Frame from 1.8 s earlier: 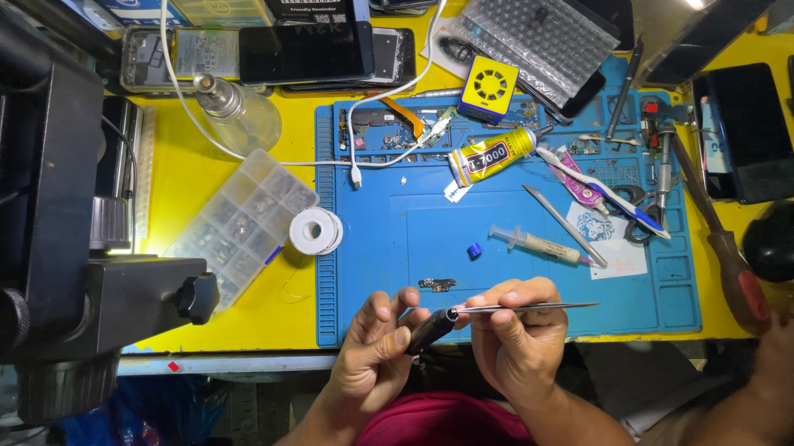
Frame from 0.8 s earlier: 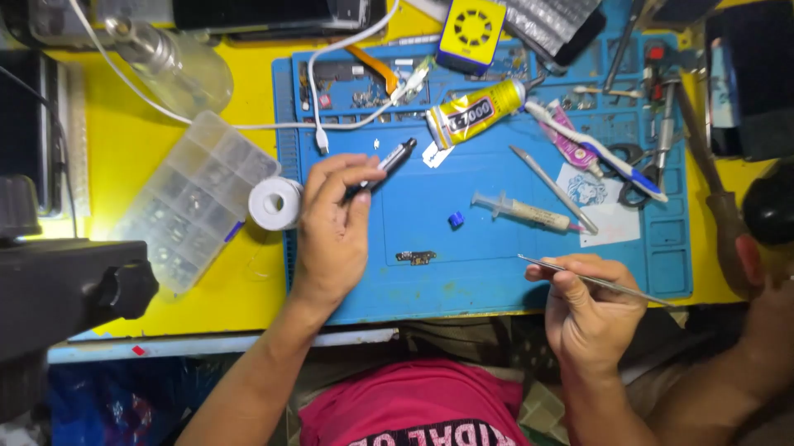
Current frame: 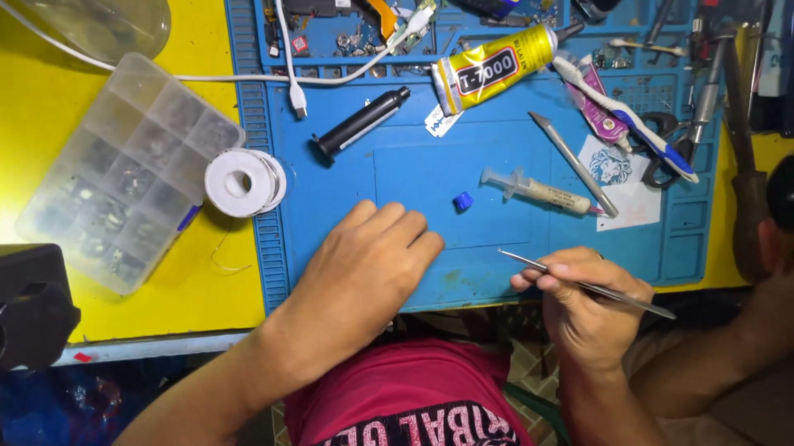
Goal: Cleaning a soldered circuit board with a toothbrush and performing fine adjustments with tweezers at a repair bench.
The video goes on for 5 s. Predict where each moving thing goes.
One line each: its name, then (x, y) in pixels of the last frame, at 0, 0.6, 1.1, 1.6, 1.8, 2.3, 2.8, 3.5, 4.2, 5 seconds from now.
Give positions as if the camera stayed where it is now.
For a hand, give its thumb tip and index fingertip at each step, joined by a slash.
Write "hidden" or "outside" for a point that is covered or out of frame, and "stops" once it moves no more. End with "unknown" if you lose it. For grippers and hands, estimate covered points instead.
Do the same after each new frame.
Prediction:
metal tweezers: (587, 285) (541, 314) (524, 325) (496, 329) stops
small circuit board: (414, 260) (407, 273) stops
left hand: (412, 252)/(424, 262) (409, 281)/(408, 263) stops
right hand: (538, 286)/(552, 270) (509, 311)/(514, 295) (496, 324)/(508, 311) (470, 332)/(479, 320) (467, 333)/(477, 319) (465, 331)/(475, 320) (466, 333)/(474, 322) stops

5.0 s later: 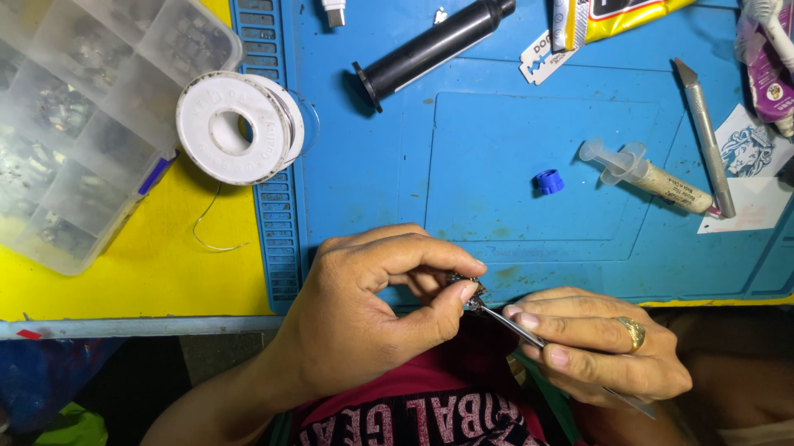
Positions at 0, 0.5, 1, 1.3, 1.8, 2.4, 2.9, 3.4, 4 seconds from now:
metal tweezers: (566, 359) (562, 358) (564, 360) (563, 361) (564, 361) (616, 357) (707, 204) (586, 81) (726, 157)
small circuit board: (468, 286) (468, 288) (467, 289) (466, 288) (466, 288) (476, 300) (477, 292) (468, 284) (612, 180)
left hand: (471, 287)/(483, 274) (469, 289)/(484, 277) (470, 289)/(484, 275) (470, 288)/(483, 273) (469, 289)/(484, 276) (467, 291)/(482, 278) (461, 297)/(466, 272) (448, 295)/(463, 254) (580, 215)/(617, 133)
right hand: (525, 347)/(548, 351) (520, 345)/(540, 349) (523, 348)/(542, 352) (522, 349)/(541, 353) (522, 349)/(542, 354) (581, 365)/(610, 353) (698, 189)/(711, 206) (613, 75)/(644, 49) unknown

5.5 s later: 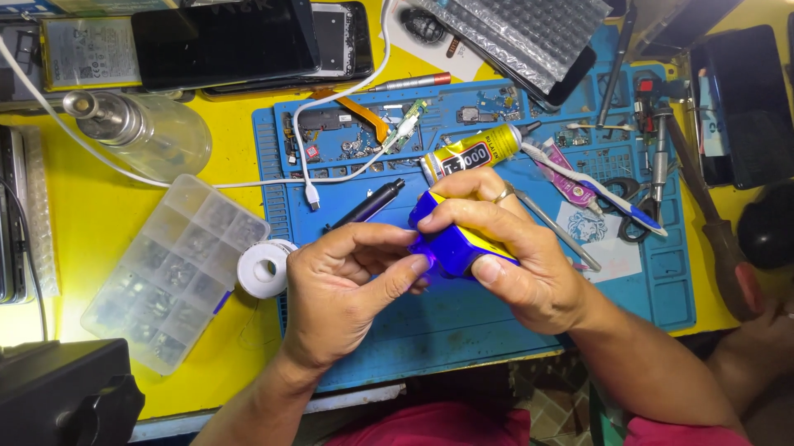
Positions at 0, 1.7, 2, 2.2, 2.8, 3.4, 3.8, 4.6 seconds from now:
yellow and blue UV lamp: (462, 235) (455, 237) (457, 236) (457, 236) (456, 235) (457, 236) (457, 235) (453, 121)
left hand: (425, 269)/(412, 239) (422, 265)/(410, 238) (422, 265)/(410, 239) (422, 266)/(410, 240) (422, 265)/(410, 238) (423, 265)/(410, 237) (424, 265)/(411, 239) (416, 282)/(401, 263)
right hand: (482, 265)/(427, 226) (474, 265)/(422, 226) (474, 265)/(423, 226) (476, 267)/(422, 225) (474, 266)/(423, 226) (473, 265)/(423, 226) (476, 262)/(423, 219) (470, 203)/(465, 195)

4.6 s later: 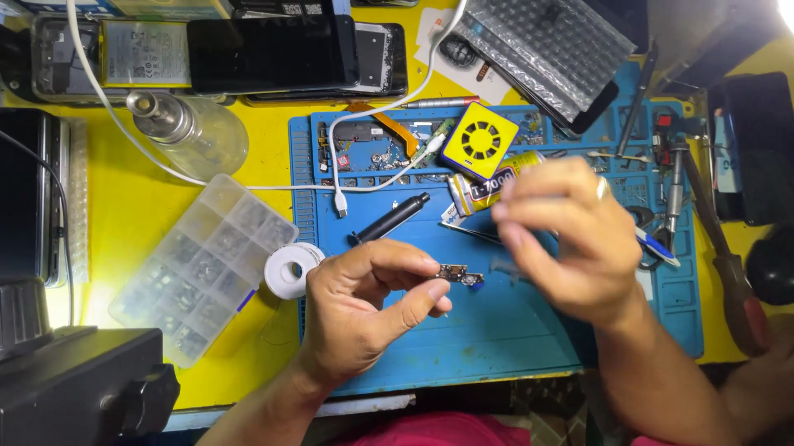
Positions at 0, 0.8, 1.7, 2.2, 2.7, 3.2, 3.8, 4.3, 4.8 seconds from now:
small circuit board: (458, 275) (459, 279) (465, 312) (461, 297) (472, 284) (466, 283) hidden hidden hidden
left hand: (443, 293)/(431, 273) (444, 293)/(434, 274) (458, 305)/(475, 265) (443, 283)/(448, 274) (454, 293)/(445, 284) (454, 294)/(452, 273) (396, 258)/(385, 209) (441, 268)/(448, 257) (428, 248)/(420, 270)
right hand: (500, 221)/(497, 212) (475, 292)/(487, 274) (445, 337)/(460, 307) (473, 297)/(473, 295) (494, 291)/(495, 284) (499, 289)/(484, 276) (590, 281)/(582, 263) outside (513, 331)/(513, 322)

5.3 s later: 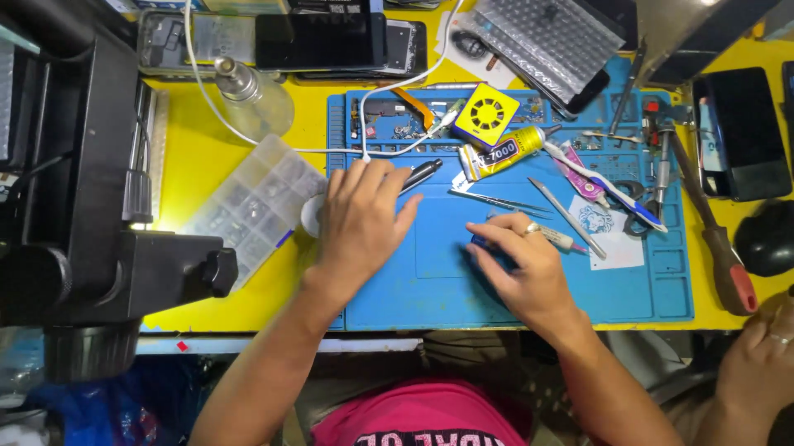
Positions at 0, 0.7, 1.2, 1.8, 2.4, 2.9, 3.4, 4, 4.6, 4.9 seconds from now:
black syringe: (418, 175) (458, 263) (457, 279) (461, 289) (474, 245) (501, 233) (545, 234) (506, 232) (600, 152) (593, 158)
small blue cap: (487, 249) (499, 265) (496, 281) (497, 285) (516, 270) (535, 255) (576, 269) hidden hidden hidden
black microscope: (99, 223) (99, 223) (99, 223) (99, 223) (99, 223) outside hidden hidden hidden hidden
white solder wire spool: (311, 216) (311, 216) (311, 216) (311, 216) (311, 216) (311, 216) (311, 216) (340, 227) (506, 159) (586, 127)
left hand: (416, 194)/(407, 173) (448, 273)/(457, 252) (451, 289)/(459, 266) (434, 311)/(434, 290) (326, 262)/(264, 251) (34, 263)/outside (123, 255)/(97, 259) (359, 235)/(368, 208) (571, 163)/(598, 149) (550, 181)/(611, 137)
right hand: (474, 244)/(470, 225) (498, 274)/(506, 252) (495, 287)/(496, 260) (487, 294)/(486, 282) (479, 270)/(480, 241) (504, 253)/(509, 233) (543, 257)/(564, 244) (532, 229)/(521, 215) (617, 167)/(617, 128) (570, 194)/(573, 184)

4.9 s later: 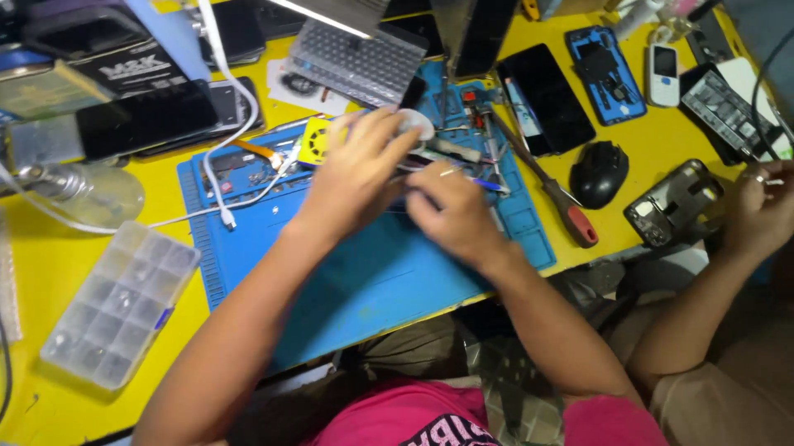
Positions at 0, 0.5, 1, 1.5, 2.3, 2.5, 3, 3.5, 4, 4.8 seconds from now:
clear plastic compartment box: (120, 305) (144, 276) (166, 206) stops
dark blue smartphone: (550, 97) (550, 97) (550, 97) (537, 83) (602, 94) (581, 117) (571, 134) (578, 140) (649, 100) (623, 105)
left hand: (395, 182)/(416, 134) (173, 313)/(104, 251) (321, 279)/(311, 279) (362, 286)/(336, 296) (364, 279)/(341, 286) stops
right hand: (407, 189)/(402, 181) (386, 193)/(389, 196) (392, 218)/(402, 220) (530, 108)/(551, 63) (654, 105)/(580, 74) (633, 122)/(557, 97) (622, 132)/(550, 110) (624, 142)/(565, 119) (699, 86)/(623, 85) (651, 111)/(634, 114)

